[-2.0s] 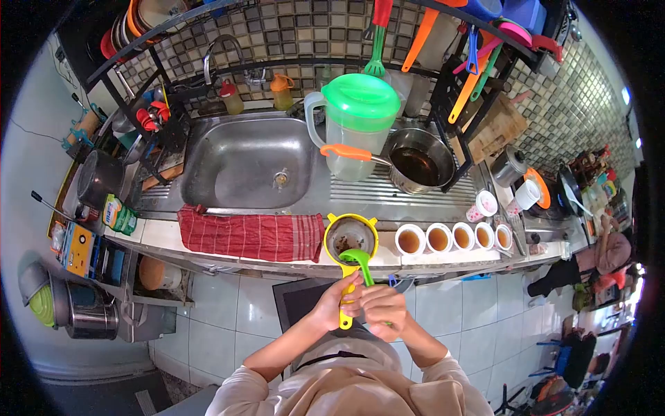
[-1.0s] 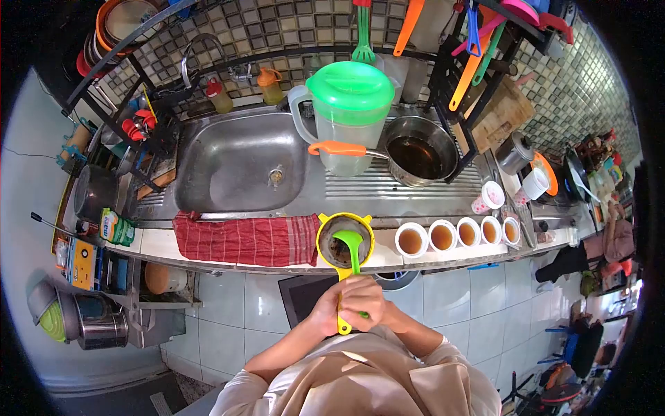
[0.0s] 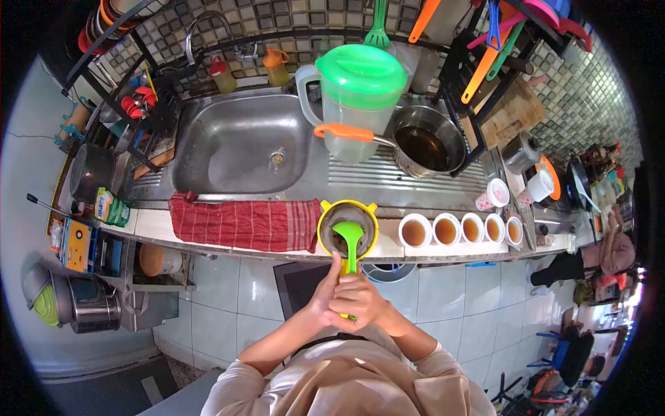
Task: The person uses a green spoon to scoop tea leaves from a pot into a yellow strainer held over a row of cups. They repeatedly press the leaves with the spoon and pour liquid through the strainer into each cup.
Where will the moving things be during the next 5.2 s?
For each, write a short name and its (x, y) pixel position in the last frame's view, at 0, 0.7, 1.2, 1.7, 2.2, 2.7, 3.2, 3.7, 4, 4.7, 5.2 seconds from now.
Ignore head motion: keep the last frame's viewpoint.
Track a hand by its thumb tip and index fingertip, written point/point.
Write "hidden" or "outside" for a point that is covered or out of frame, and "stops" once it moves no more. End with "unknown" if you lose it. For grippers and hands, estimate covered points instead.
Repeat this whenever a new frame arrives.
green plastic spoon: (352, 244) (361, 241) (349, 247) (349, 240) (351, 242) (353, 240) (349, 242) (350, 239) (349, 240) (361, 215) (349, 224)
left hand: (333, 254)/(356, 269) (333, 255)/(360, 271) (333, 253)/(357, 270) (331, 252)/(360, 272) (331, 255)/(361, 271) (332, 254)/(362, 272) (333, 254)/(354, 270) (330, 255)/(357, 272) (332, 253)/(356, 271) (333, 250)/(353, 271) (330, 247)/(344, 278)
right hand: (328, 315)/(334, 308) (343, 308)/(352, 305) (327, 316)/(338, 313) (335, 305)/(347, 302) (335, 307)/(345, 305) (338, 305)/(349, 303) (331, 311)/(340, 309) (337, 304)/(349, 305) (332, 309)/(343, 307) (351, 288)/(349, 283) (347, 293)/(343, 287)

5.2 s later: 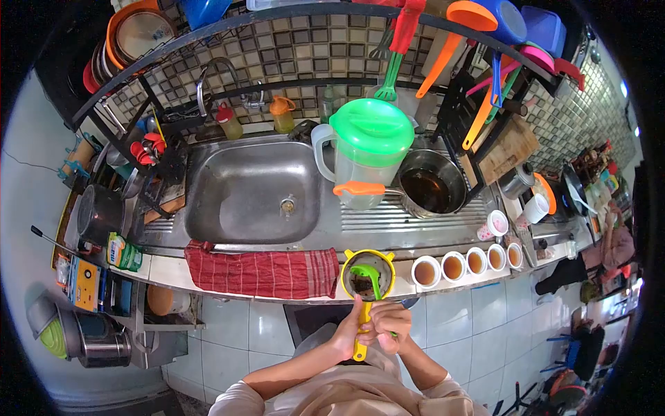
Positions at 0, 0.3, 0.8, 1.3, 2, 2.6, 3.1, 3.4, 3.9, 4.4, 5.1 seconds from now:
green plastic spoon: (373, 278) (382, 281) (378, 289) (380, 284) (373, 282) (368, 284) (364, 284) (354, 276) (359, 269) (359, 269) (365, 270)
right hand: (376, 336)/(372, 331) (373, 336)/(371, 330) (382, 340)/(374, 337) (395, 335)/(392, 334) (404, 332)/(400, 329) (397, 331)/(396, 330) (388, 307)/(386, 314) (362, 250)/(382, 271) (380, 225)/(387, 256) (372, 218)/(388, 245) (396, 228)/(396, 260)

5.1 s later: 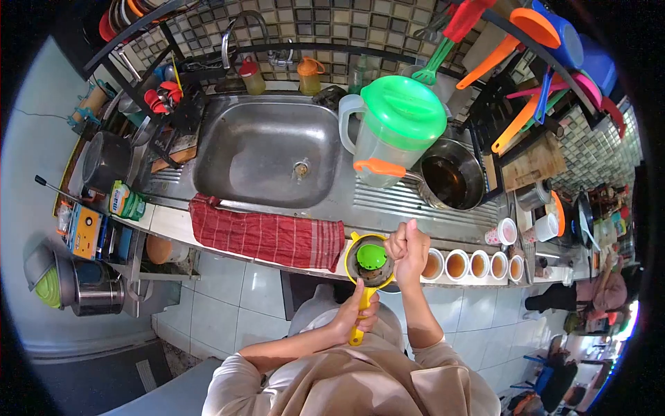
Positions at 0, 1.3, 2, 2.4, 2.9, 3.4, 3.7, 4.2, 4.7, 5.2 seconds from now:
green plastic spoon: (374, 256) (376, 261) (377, 265) (386, 272) (385, 271) (386, 268) (382, 271) (380, 268) (383, 275) (371, 279)
right hand: (414, 220)/(407, 251) (389, 256)/(393, 276) (401, 249)/(396, 271) (413, 264)/(399, 278) (433, 263)/(406, 266) (428, 277)/(406, 284) (420, 297)/(393, 295) (426, 279)/(412, 291) (430, 246)/(420, 274) (379, 260)/(391, 277)

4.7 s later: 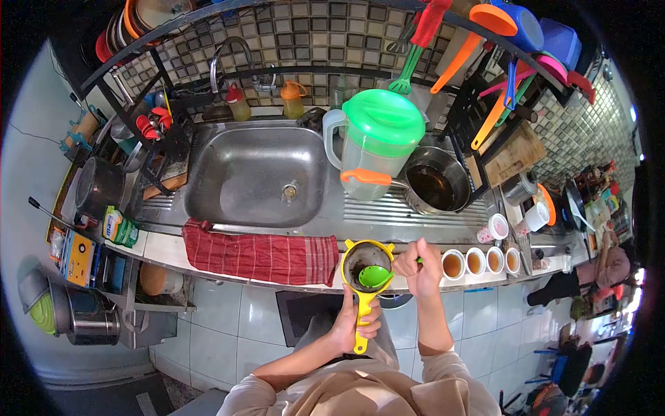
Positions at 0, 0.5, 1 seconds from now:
right hand: (423, 239)/(416, 270) (374, 258)/(389, 275) (382, 227)/(385, 256)

